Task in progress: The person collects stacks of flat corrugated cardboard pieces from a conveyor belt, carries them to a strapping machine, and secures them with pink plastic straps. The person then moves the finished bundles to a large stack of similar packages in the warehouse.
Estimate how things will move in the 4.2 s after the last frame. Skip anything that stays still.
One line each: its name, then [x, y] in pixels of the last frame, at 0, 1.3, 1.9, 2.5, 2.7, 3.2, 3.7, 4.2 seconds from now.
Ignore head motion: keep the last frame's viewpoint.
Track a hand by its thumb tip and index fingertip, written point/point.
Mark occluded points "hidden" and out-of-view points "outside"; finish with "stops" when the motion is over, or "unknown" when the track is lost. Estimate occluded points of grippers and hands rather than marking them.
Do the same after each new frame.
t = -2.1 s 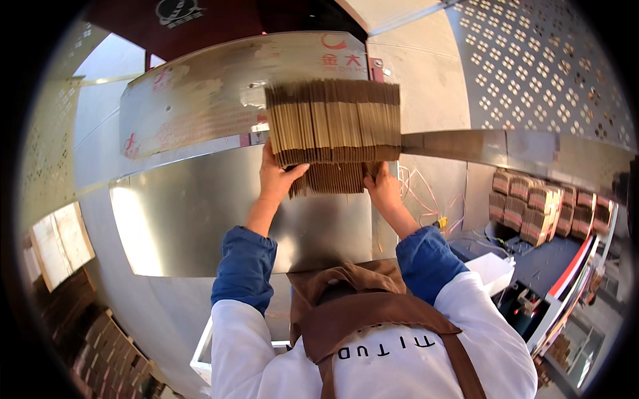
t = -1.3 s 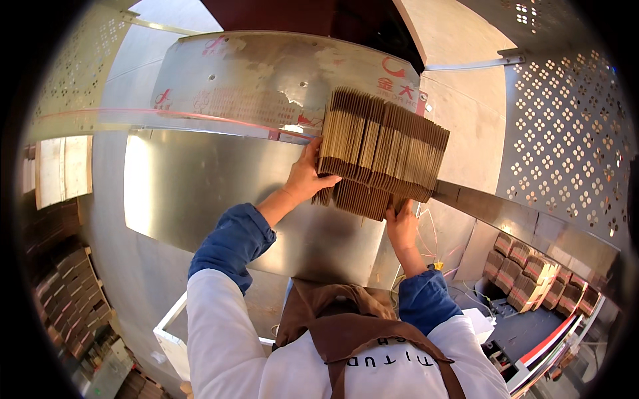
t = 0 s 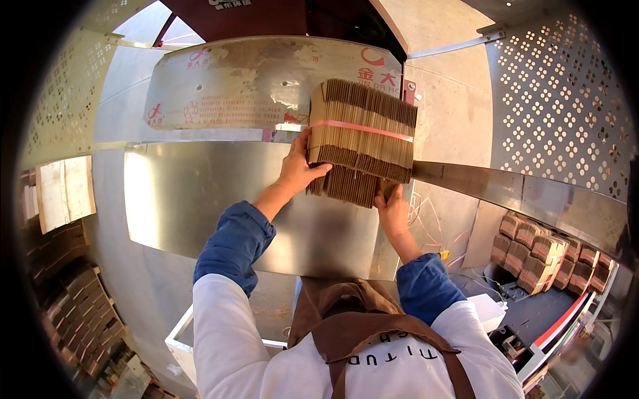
bundle of flat brown cardboard pieces: [361, 140] [345, 228] [347, 229] [340, 226] [343, 226] [342, 228] [344, 229] [287, 237]
left hand: [328, 166]/[308, 130] [321, 263]/[296, 217] [322, 217]/[296, 186] [321, 225]/[307, 200] [318, 224]/[305, 199] [319, 226]/[303, 201] [292, 212]/[285, 202] [214, 220]/[235, 203]
right hand: [377, 194]/[392, 190] [365, 228]/[378, 199] [396, 206]/[416, 181] [370, 259]/[389, 221] [371, 262]/[391, 223] [376, 262]/[388, 228] [408, 227]/[403, 213] [352, 213]/[340, 225]

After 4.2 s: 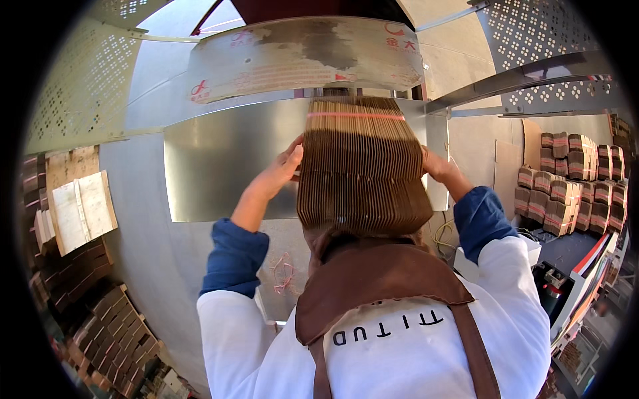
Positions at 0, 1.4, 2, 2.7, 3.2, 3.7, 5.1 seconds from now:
bundle of flat brown cardboard pieces: [361, 165] [319, 162] [313, 181] [312, 184] [312, 180] [312, 182] [296, 176]
left hand: [303, 144]/[308, 143] [300, 200]/[269, 162] [274, 171]/[250, 155] [354, 136]/[343, 127] [351, 135]/[340, 127] [351, 135]/[340, 128] [260, 189]/[260, 175]
right hand: [413, 136]/[399, 158] [370, 144]/[362, 145] [368, 166]/[366, 150] [365, 190]/[364, 179] [360, 183]/[363, 176] [357, 173]/[361, 168] [345, 143]/[339, 133]

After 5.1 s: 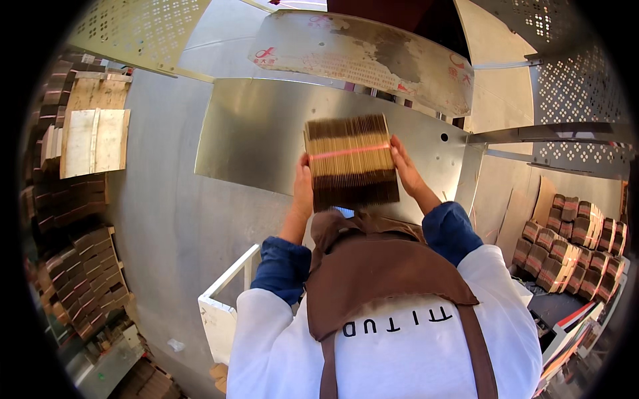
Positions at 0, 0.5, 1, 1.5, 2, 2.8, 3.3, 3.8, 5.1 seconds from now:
bundle of flat brown cardboard pieces: [350, 162] [335, 160] [226, 140] [232, 137] stops
bundle of flat brown cardboard pieces: hidden hidden hidden [313, 368] [313, 368] [327, 368] [315, 372] [381, 313] [451, 147]
left hand: [306, 164]/[307, 153] [316, 174]/[301, 160] [211, 170]/[211, 175] [320, 262]/[319, 264] [341, 335]/[347, 348] [356, 339]/[353, 349] [354, 360]/[343, 362] [358, 325]/[334, 297] [426, 175]/[410, 130]
right hand: [399, 147]/[392, 138] [371, 157]/[377, 139] [244, 118]/[247, 100] [351, 145]/[351, 149] [275, 236]/[278, 232] [293, 361]/[291, 356] [287, 342]/[284, 332] [403, 237]/[388, 222] [478, 159]/[472, 156]

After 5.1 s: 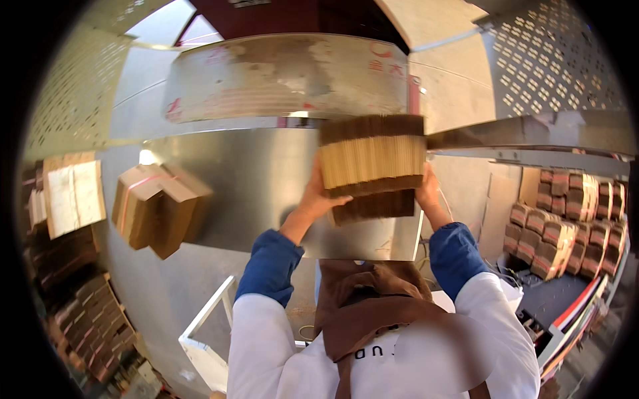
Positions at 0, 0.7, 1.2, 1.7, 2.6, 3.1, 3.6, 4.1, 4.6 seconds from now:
bundle of flat brown cardboard pieces: [371, 166] [364, 161] [373, 158] [374, 130] [384, 121] stops
left hand: [349, 203]/[321, 154] [342, 196]/[322, 173] [347, 193]/[324, 165] [344, 157]/[324, 126] [348, 151]/[327, 122] [350, 149]/[329, 119] [348, 150]/[329, 118] [350, 148]/[332, 115] [355, 145]/[336, 116]
right hand: [421, 166]/[416, 162] [386, 210]/[408, 187] [391, 204]/[415, 190] [391, 178]/[410, 165] [392, 177]/[407, 167] [394, 176]/[411, 163] stops

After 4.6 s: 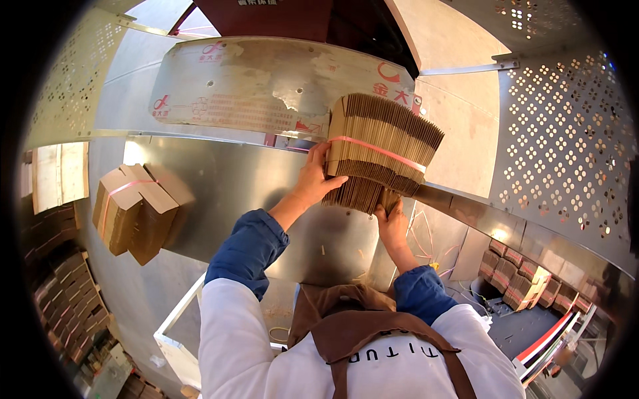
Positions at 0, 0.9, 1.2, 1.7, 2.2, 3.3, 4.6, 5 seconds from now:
bundle of flat brown cardboard pieces: [380, 152] [311, 241] [311, 243] [331, 268] [329, 267] [324, 270] [326, 268] [337, 266]
left hand: [345, 177]/[329, 143] [294, 281]/[264, 235] [260, 252]/[253, 218] [269, 222]/[290, 228] [282, 234]/[285, 222] [282, 218]/[287, 216] [290, 213]/[290, 212] [278, 240]/[284, 228]
right hand: [379, 207]/[398, 196] [372, 259]/[384, 232] [380, 236]/[385, 215] [381, 213]/[367, 233] [378, 239]/[372, 236] [370, 238]/[368, 236] [367, 229]/[365, 228] [381, 264]/[381, 246]

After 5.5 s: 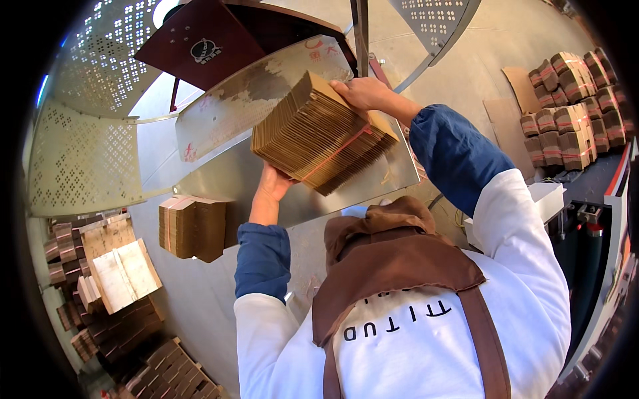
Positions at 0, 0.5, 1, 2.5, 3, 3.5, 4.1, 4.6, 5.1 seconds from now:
bundle of flat brown cardboard pieces: [193, 227] [193, 227] [193, 227] [190, 215] [208, 195] [231, 186] [252, 162] [255, 159] [256, 150]
bundle of flat brown cardboard pieces: [321, 135] [316, 150] [316, 136] [314, 119] [314, 119] [354, 121] [350, 136] [348, 138] [345, 134]
left hand: [267, 148]/[294, 148] [297, 197]/[311, 193] [292, 160]/[310, 159] [194, 236]/[201, 221] [213, 235]/[217, 231] [204, 191]/[209, 192] [226, 166]/[230, 168] [231, 162]/[233, 164] [231, 147]/[232, 151]
right hand: [330, 88]/[344, 98] [310, 166]/[305, 146] [355, 145]/[372, 116] [182, 192]/[189, 178] [232, 220]/[208, 197] [377, 116]/[395, 101] [375, 137]/[391, 122] [369, 139]/[387, 120] [366, 133]/[385, 120]

